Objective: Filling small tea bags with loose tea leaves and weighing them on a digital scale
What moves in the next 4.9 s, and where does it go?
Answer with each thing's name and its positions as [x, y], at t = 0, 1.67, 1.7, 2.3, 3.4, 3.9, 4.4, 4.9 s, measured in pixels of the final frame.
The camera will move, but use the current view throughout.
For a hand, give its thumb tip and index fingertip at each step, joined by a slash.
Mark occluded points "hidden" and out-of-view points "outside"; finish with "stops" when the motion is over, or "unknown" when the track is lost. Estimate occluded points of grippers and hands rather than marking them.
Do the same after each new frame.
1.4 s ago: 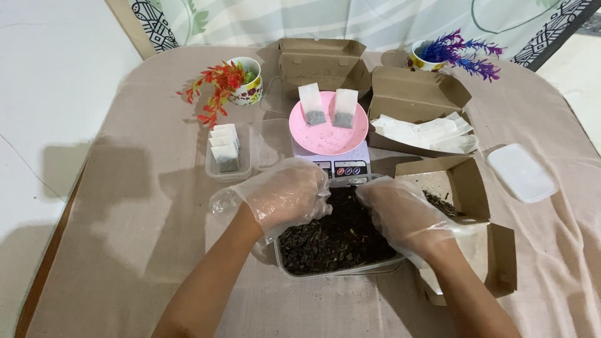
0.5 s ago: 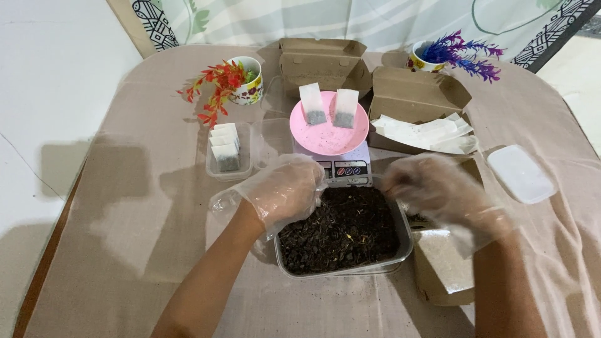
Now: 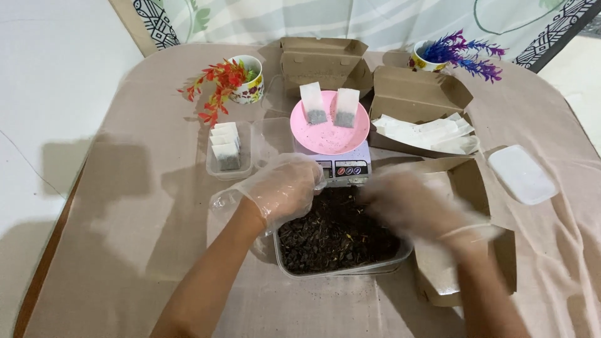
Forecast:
right hand: [370, 212]/[363, 207] [318, 226]/[314, 225] [321, 227]/[314, 227] [440, 195]/[428, 190] [341, 215]/[341, 216] [335, 217]/[339, 220] [441, 185]/[438, 199] [354, 198]/[349, 202]

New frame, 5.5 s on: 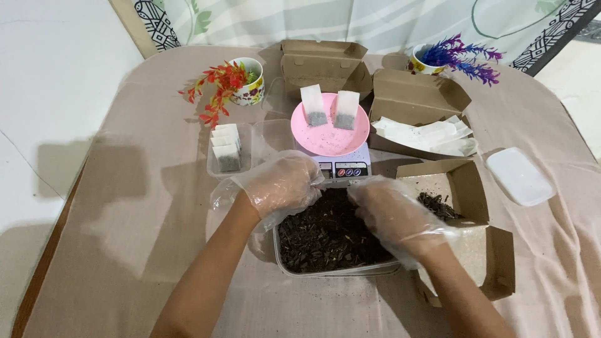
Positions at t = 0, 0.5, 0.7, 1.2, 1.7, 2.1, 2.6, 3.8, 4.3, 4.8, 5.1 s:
right hand: [358, 205]/[350, 211] [358, 211]/[354, 211] [362, 207]/[354, 207] [425, 190]/[429, 196] [356, 219]/[359, 219] [354, 208]/[354, 208] [360, 205]/[366, 209] [382, 220]/[370, 220] [370, 208]/[363, 206] [346, 205]/[342, 212] [352, 204]/[342, 203]

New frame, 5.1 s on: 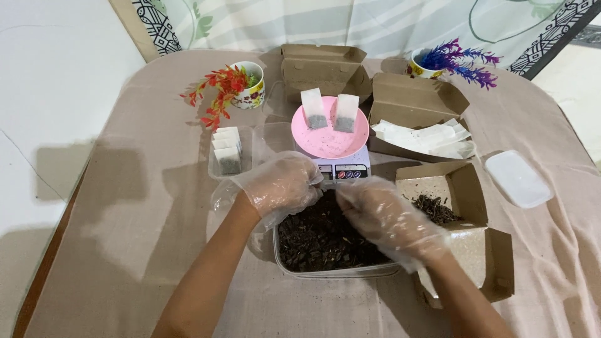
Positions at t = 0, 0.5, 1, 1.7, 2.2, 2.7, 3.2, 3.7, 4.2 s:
right hand: [352, 205]/[342, 205] [440, 186]/[429, 194] [342, 210]/[336, 202] [344, 210]/[343, 206] [356, 204]/[353, 206] [453, 179]/[446, 192] [337, 197]/[330, 200] [432, 195]/[432, 197] [369, 207]/[364, 210]

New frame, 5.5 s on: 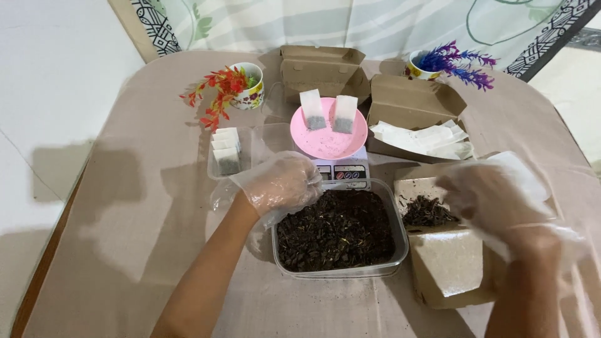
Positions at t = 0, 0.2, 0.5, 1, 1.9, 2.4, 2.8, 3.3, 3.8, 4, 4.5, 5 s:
right hand: [460, 190]/[452, 197] [361, 218]/[348, 212] [340, 213]/[334, 213] [333, 208]/[329, 206] [446, 185]/[434, 200] [328, 231]/[317, 220] [320, 227]/[308, 212] [328, 230]/[312, 209] [347, 220]/[333, 206] [359, 214]/[351, 215] [386, 232]/[364, 226] [323, 230]/[317, 218]

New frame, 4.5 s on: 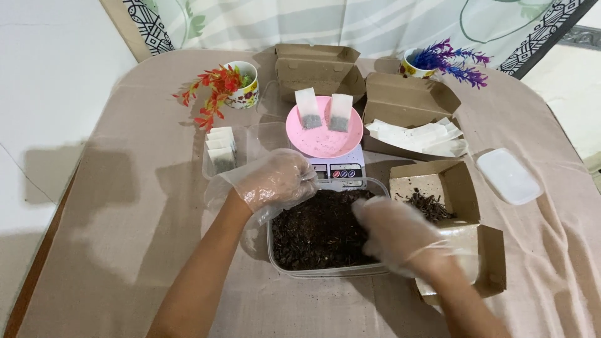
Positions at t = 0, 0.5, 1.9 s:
right hand: [383, 230]/[360, 224] [320, 230]/[313, 217] [348, 215]/[327, 204]

